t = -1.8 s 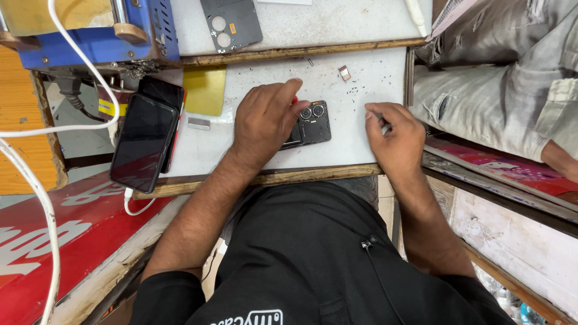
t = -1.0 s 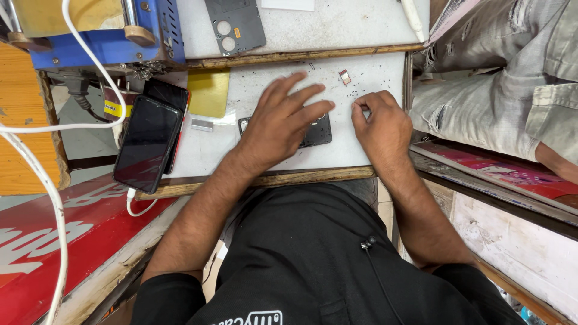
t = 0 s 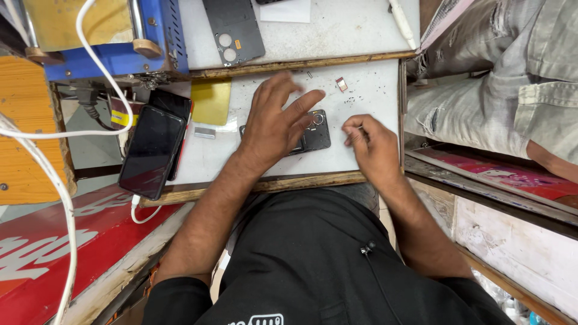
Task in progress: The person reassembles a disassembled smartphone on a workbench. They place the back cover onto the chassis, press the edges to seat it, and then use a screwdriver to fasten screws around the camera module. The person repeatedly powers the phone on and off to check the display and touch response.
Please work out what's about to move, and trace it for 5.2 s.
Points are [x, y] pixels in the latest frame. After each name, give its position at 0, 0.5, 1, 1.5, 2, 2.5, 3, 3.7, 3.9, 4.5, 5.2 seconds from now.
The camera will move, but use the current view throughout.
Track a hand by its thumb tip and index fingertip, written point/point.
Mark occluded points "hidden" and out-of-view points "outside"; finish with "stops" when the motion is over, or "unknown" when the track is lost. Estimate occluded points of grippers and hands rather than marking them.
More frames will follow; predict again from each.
red-handled precision screwdriver: hidden hidden [294, 117] [303, 127] [309, 134] [297, 129] [301, 130] [287, 128] [289, 128] [290, 126] hidden
left hand: [309, 120]/[321, 94] [308, 120]/[321, 97] [306, 123]/[296, 95] [313, 133]/[302, 106] [316, 137]/[309, 117] [310, 134]/[293, 110] [315, 135]/[296, 111] [301, 130]/[283, 109] [303, 129]/[286, 107] [306, 128]/[287, 105] [314, 140]/[324, 127]
right hand: [346, 129]/[347, 127] [317, 139]/[325, 134] [318, 140]/[322, 134] [320, 140]/[324, 133] [319, 140]/[322, 133] [319, 139]/[322, 134] [319, 140]/[323, 135] [310, 152]/[310, 137] [311, 156]/[308, 139] [311, 160]/[308, 140] [313, 161]/[313, 143]

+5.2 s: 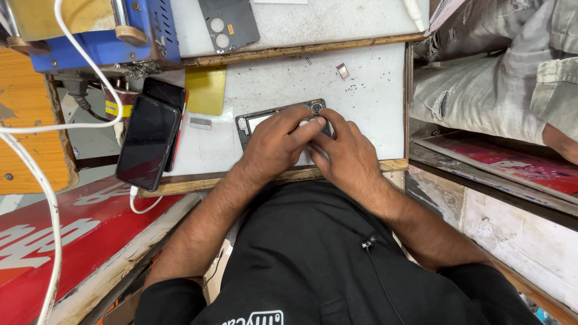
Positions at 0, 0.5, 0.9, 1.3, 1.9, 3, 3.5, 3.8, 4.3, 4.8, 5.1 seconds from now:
red-handled precision screwdriver: hidden hidden hidden hidden hidden hidden [238, 112] [235, 115] [229, 116] [260, 121] [282, 133]
left hand: [311, 131]/[320, 117] [312, 134]/[325, 121] [307, 124]/[319, 114] [313, 130]/[325, 117] [309, 126]/[318, 113] [303, 131]/[318, 114] [251, 115]/[223, 93] [249, 118]/[220, 96] [244, 118]/[214, 97] [275, 125]/[248, 100] [298, 138]/[277, 115]
right hand: [312, 152]/[312, 133] [315, 157]/[313, 134] [315, 156]/[310, 133] [313, 158]/[315, 140] [311, 160]/[310, 133] [309, 167]/[309, 133] [369, 110]/[369, 100] [352, 100]/[355, 89] [355, 80]/[361, 81] [321, 131]/[321, 126] [312, 142]/[316, 134]

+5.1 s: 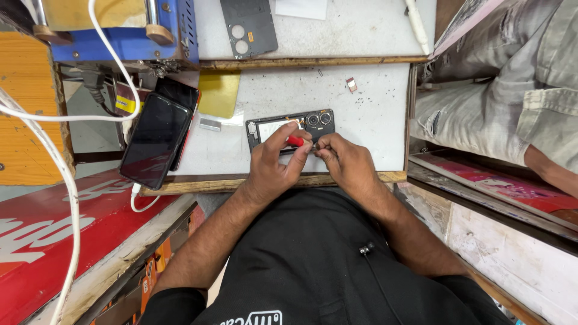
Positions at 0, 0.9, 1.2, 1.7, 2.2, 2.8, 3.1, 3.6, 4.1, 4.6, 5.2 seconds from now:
red-handled precision screwdriver: [295, 141] [307, 138] [309, 141] [298, 137] [296, 140] [306, 145] [301, 118] [310, 108] hidden hidden hidden
left hand: [309, 146]/[294, 123] [315, 143]/[308, 122] [317, 145]/[309, 121] [313, 141]/[292, 115] [312, 145]/[291, 120] [319, 150]/[304, 132] [314, 122]/[299, 102] [320, 111]/[309, 88] [321, 118]/[346, 102] [330, 112]/[348, 87] [331, 114]/[356, 92]
right hand: [318, 151]/[322, 144] [320, 148]/[322, 140] [322, 149]/[324, 140] [319, 151]/[325, 147] [320, 152]/[325, 146] [321, 148]/[327, 144] [342, 135]/[347, 131] [354, 134]/[350, 137] [369, 119]/[367, 119] [364, 112]/[370, 100] [373, 102]/[376, 105]

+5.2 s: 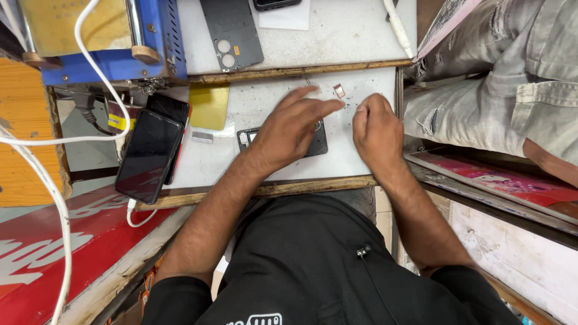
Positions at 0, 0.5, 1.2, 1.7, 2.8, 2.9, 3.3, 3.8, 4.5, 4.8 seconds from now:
red-handled precision screwdriver: hidden hidden [306, 121] [317, 131] [303, 128] [305, 129] hidden hidden hidden hidden
left hand: [319, 121]/[341, 98] [324, 128]/[343, 108] [318, 131]/[305, 99] [328, 137]/[319, 113] [312, 132]/[303, 111] [315, 132]/[308, 113] [316, 138]/[336, 124] [316, 130]/[337, 111] [317, 135]/[335, 116] [319, 141]/[342, 122]
right hand: [361, 106]/[364, 108] [336, 130]/[337, 128] [322, 139]/[329, 135] [326, 138]/[330, 134] [342, 129]/[337, 121] [343, 128]/[337, 122] [345, 128]/[338, 122] [356, 116]/[356, 110] [348, 103]/[356, 100] [343, 118]/[355, 115]

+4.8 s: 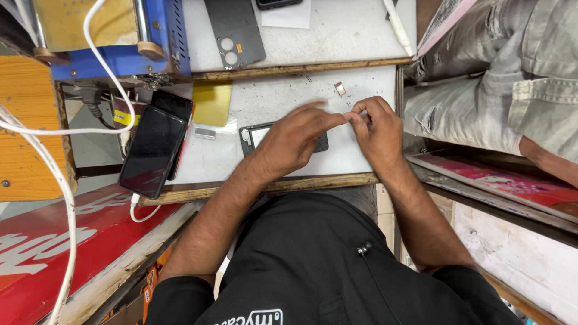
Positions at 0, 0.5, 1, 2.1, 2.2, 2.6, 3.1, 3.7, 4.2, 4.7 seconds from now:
red-handled precision screwdriver: hidden hidden [303, 142] hidden hidden hidden hidden [326, 151] [302, 142] [314, 146]
left hand: [320, 136]/[343, 117] [316, 134]/[338, 113] [312, 148]/[308, 122] [311, 157]/[330, 143] [311, 156]/[330, 141] [318, 161]/[338, 151] [322, 159]/[343, 151] [320, 161]/[348, 152] [316, 148]/[302, 123] [326, 150]/[317, 131]
right hand: [345, 115]/[357, 112] [337, 131]/[339, 130] [332, 135]/[336, 132] [332, 135]/[335, 133] [332, 135]/[337, 133] [332, 135]/[332, 131] [327, 145]/[330, 139] [333, 150]/[329, 139] [325, 151]/[324, 144] [324, 154]/[324, 145]

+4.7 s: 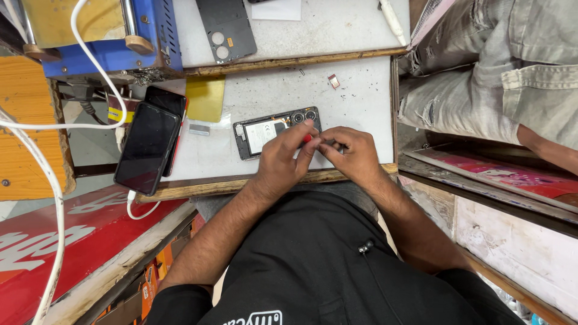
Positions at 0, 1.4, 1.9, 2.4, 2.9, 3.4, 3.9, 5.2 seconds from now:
red-handled precision screwdriver: [307, 138] hidden [311, 146] [295, 141] [279, 137] [261, 132] [249, 132] [268, 127]
left hand: [319, 142]/[309, 122] [303, 152]/[321, 139] [305, 156]/[330, 146] [303, 150]/[324, 139] [306, 149]/[320, 136] [271, 136]/[257, 113] [260, 135]/[239, 112] [279, 133]/[262, 107]
right hand: [320, 147]/[319, 138] [350, 120]/[349, 115] [359, 99]/[360, 91] [368, 100]/[367, 91] [353, 99]/[357, 94] [358, 95]/[358, 89] [364, 89]/[369, 88] [344, 130]/[340, 113]

